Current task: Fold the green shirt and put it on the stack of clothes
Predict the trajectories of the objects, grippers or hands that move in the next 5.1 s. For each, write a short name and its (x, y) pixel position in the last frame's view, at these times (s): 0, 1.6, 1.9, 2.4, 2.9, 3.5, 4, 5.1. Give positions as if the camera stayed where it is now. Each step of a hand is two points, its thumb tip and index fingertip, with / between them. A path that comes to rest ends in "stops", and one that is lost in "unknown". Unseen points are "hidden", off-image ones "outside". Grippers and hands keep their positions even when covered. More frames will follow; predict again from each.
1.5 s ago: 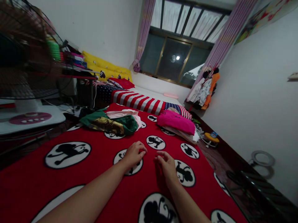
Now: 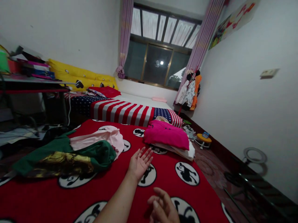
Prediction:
folded magenta garment: (167, 134) (162, 126) (155, 126) hidden hidden (171, 133) stops
left hand: (142, 150)/(145, 149) (147, 151)/(148, 149) (146, 153)/(148, 150) (148, 152)/(149, 150) (149, 153)/(150, 151) (149, 153)/(150, 151) (144, 151)/(145, 149) (128, 152)/(130, 142)
right hand: (157, 196)/(155, 189) (170, 116)/(171, 114) (162, 105)/(162, 102) unknown

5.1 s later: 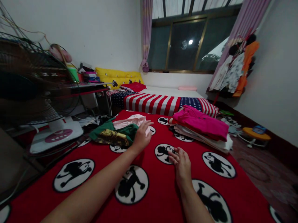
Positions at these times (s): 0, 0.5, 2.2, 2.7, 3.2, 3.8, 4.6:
green shirt with gold print: (113, 134) (117, 134) (167, 159) (168, 148) (164, 177) (155, 186) (151, 181)
left hand: (152, 133)/(154, 125) (122, 143)/(119, 136) (142, 149)/(141, 151) unknown
right hand: (181, 148)/(178, 148) (179, 149)/(174, 150) (190, 149)/(186, 145) (243, 144)/(238, 144) (206, 138)/(201, 131) (171, 165)/(168, 152) (169, 161)/(166, 153)

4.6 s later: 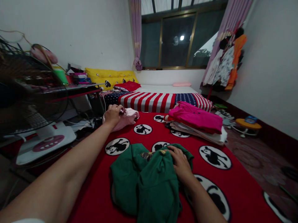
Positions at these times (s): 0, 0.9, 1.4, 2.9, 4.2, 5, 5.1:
green shirt with gold print: (149, 181) (150, 177) (144, 164) (181, 161) (157, 210) (165, 197) (165, 197)
pale pink garment: (123, 118) (119, 125) stops
left hand: (120, 113)/(122, 110) outside/(161, 202) (116, 136)/(111, 129) (109, 138)/(101, 135) (94, 157)/(103, 157) (148, 171)/(148, 161) (150, 174)/(149, 168)
right hand: (166, 159)/(162, 151) (165, 158)/(164, 151) (184, 146)/(182, 145) unknown

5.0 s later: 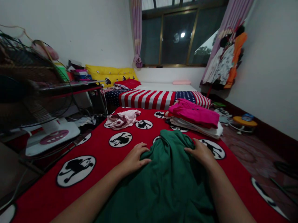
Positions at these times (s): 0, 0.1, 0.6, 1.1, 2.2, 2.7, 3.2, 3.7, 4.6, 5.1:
green shirt with gold print: (165, 183) (166, 183) (154, 173) (156, 176) (157, 169) (160, 166) (164, 175) (159, 176) (154, 170) (153, 175)
left hand: (150, 161)/(150, 152) (153, 163)/(151, 158) (123, 133)/(118, 128) (132, 136)/(134, 144) (134, 131)/(134, 126) (151, 134)/(149, 129) (142, 173)/(156, 165) (129, 161)/(143, 149) (155, 146)/(154, 136) (152, 151)/(151, 140)
right hand: (186, 147)/(192, 139) (184, 148)/(188, 144) (197, 135)/(199, 131) (186, 140)/(187, 137) unknown

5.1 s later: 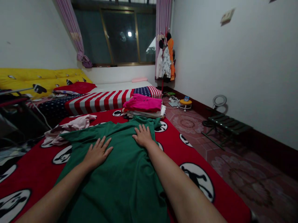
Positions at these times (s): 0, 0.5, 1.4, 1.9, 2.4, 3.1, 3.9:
green shirt with gold print: (119, 168) (117, 178) (108, 189) (113, 203) (110, 217) (123, 169) (117, 166)
left hand: (111, 148)/(110, 139) (97, 173)/(100, 158) outside unknown
right hand: (132, 136)/(135, 128) (138, 152)/(139, 141) (163, 207)/(158, 177) outside/(198, 206) outside/(195, 210) (155, 124)/(161, 129) (127, 121)/(128, 121)

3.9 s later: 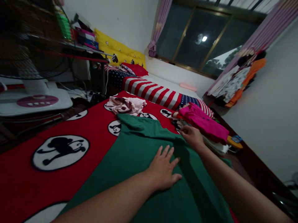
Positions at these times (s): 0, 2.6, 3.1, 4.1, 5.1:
green shirt with gold print: (151, 173) (144, 160) (147, 163) (147, 164) (150, 174)
left hand: (185, 177)/(181, 158) (184, 172)/(188, 158) (185, 176)/(181, 157) stops
right hand: (181, 132)/(180, 131) (133, 116)/(133, 113) (174, 130)/(176, 131) (181, 129)/(183, 130) (178, 141)/(179, 133)

